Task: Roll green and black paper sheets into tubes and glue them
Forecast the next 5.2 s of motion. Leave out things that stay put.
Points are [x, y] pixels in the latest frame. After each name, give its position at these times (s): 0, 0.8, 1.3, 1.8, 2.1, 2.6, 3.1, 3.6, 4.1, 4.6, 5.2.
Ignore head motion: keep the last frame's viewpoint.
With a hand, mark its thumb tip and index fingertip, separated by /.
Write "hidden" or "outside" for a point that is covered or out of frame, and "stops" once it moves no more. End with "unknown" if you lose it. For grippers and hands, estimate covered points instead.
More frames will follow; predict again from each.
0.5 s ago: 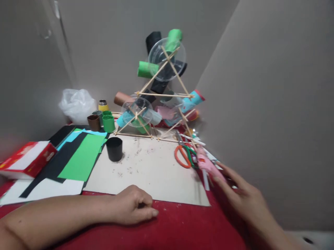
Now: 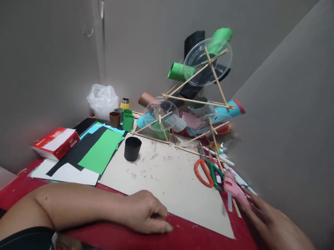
black paper tube: [132, 149] [132, 149] [138, 144] [140, 144] [142, 143] [143, 144] [142, 146] [142, 146] [142, 146] [142, 146] [146, 143]
brown paper tube: [115, 119] [115, 119] [115, 119] [115, 119] [116, 120] [121, 118] [143, 135] [143, 134] [145, 137] [135, 123] [124, 128]

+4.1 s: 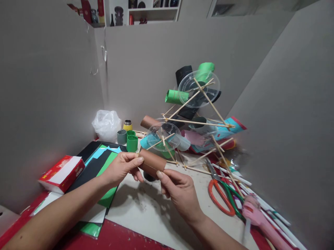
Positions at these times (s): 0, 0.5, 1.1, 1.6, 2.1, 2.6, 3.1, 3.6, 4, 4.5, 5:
black paper tube: [150, 176] [150, 176] [154, 167] [155, 169] [150, 173] [150, 173] [152, 170] [152, 173] [161, 190] [179, 228] [178, 203]
brown paper tube: [152, 163] [141, 149] [130, 152] [138, 166] [136, 169] [137, 168] [123, 145] [116, 138] stops
left hand: [145, 159]/[144, 168] [138, 148]/[138, 152] [132, 158]/[133, 159] [139, 171]/[143, 169] [135, 155]/[136, 155] [138, 171]/[142, 170] [123, 148]/[125, 148] [129, 147]/[131, 142] [156, 195]/[167, 186] [178, 215]/[181, 196] [175, 221]/[197, 207]
right hand: [157, 172]/[160, 187] [166, 161]/[161, 163] [158, 171]/[154, 171] [158, 173]/[154, 172] [157, 172]/[153, 168] [155, 176]/[152, 170] [155, 175]/[151, 176] [154, 177]/[152, 179] [165, 197]/[160, 200] [187, 207]/[185, 205] [185, 220]/[183, 219]

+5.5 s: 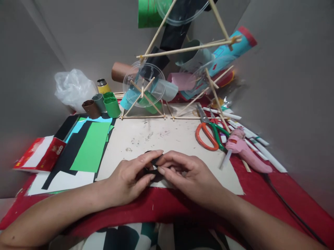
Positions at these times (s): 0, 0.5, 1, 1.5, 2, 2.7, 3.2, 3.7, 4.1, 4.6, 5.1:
black paper tube: [153, 167] [154, 164] [153, 164] [154, 166] [156, 166] [151, 204] [150, 206] [150, 198] [150, 206] [155, 226] [155, 217]
left hand: [151, 177]/[161, 152] [153, 176]/[160, 169] [154, 180]/[159, 174] [154, 179]/[159, 174] [150, 175]/[155, 169] [149, 202]/[146, 193] [147, 208]/[147, 198] [137, 200]/[142, 200] [155, 212]/[154, 203] [156, 217]/[150, 201] [152, 210]/[149, 202]
right hand: [161, 168]/[158, 171] [162, 170]/[159, 172] [165, 170]/[161, 171] [166, 172]/[162, 174] [167, 168]/[163, 172] [155, 198]/[153, 195] [157, 201]/[150, 199] [164, 192]/[160, 198] [163, 206]/[157, 206] [163, 204]/[158, 199] [158, 199]/[161, 198]

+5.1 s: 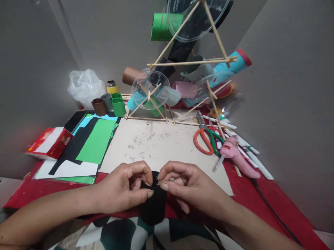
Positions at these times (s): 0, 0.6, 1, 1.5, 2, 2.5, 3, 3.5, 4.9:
black paper tube: [153, 199] [155, 200] [156, 201] [157, 201] [157, 203] [157, 202] [158, 203] [164, 218] [155, 213]
left hand: [151, 194]/[149, 188] [151, 199]/[154, 191] [155, 206]/[152, 199] [154, 204]/[156, 201] [154, 206]/[152, 199] [156, 207]/[160, 207] [152, 204]/[153, 204] [154, 216]/[156, 213] [156, 214]/[157, 223]
right hand: [158, 184]/[160, 185] [156, 188]/[159, 188] [158, 193]/[160, 188] [157, 191]/[160, 189] [158, 195]/[162, 191] [158, 200]/[162, 194] [158, 198]/[160, 192] [158, 203]/[162, 196] [162, 217]/[160, 220]

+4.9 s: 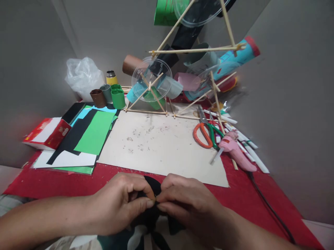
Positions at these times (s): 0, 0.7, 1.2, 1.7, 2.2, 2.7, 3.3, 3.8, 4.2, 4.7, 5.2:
black paper tube: [151, 200] [151, 192] [144, 200] [144, 190] [147, 187] [148, 187] [145, 188] [147, 186] [148, 187] stops
left hand: [152, 201]/[153, 209] [152, 198]/[156, 206] [150, 193]/[153, 184] [147, 193]/[148, 188] [146, 192]/[147, 191] [147, 193]/[149, 192] [148, 196]/[153, 185] [145, 189]/[151, 187] [149, 191]/[154, 179] [146, 193]/[151, 191] [146, 190]/[147, 199]
right hand: [158, 204]/[156, 207] [158, 199]/[161, 207] [158, 196]/[153, 193] [157, 188]/[159, 196] [157, 190]/[157, 196] [154, 190]/[155, 197] [154, 193]/[154, 195] [155, 190]/[156, 195] [156, 191]/[156, 195] stops

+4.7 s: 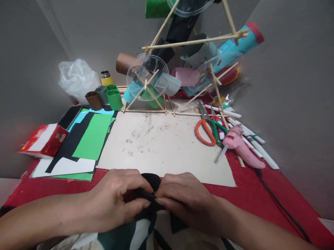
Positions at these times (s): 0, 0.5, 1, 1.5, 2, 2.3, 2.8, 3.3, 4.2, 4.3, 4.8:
black paper tube: [148, 194] [150, 193] [150, 203] [150, 197] [147, 197] [149, 196] [153, 186] [151, 191] [152, 195] stops
left hand: [147, 202]/[151, 199] [146, 200]/[148, 209] [145, 200]/[150, 192] [146, 202]/[152, 191] [147, 200]/[150, 199] [147, 199]/[146, 206] [149, 199]/[156, 196] [147, 197]/[153, 190] [149, 197]/[152, 199] [149, 197]/[152, 202] [154, 201]/[154, 197]
right hand: [160, 201]/[158, 206] [159, 201]/[155, 204] [165, 191]/[164, 198] [161, 196]/[160, 200] [159, 196]/[160, 201] [160, 199]/[157, 202] [167, 196]/[161, 199] [162, 195]/[160, 199] [161, 198]/[159, 201] [162, 200]/[160, 202] [166, 198]/[162, 202]

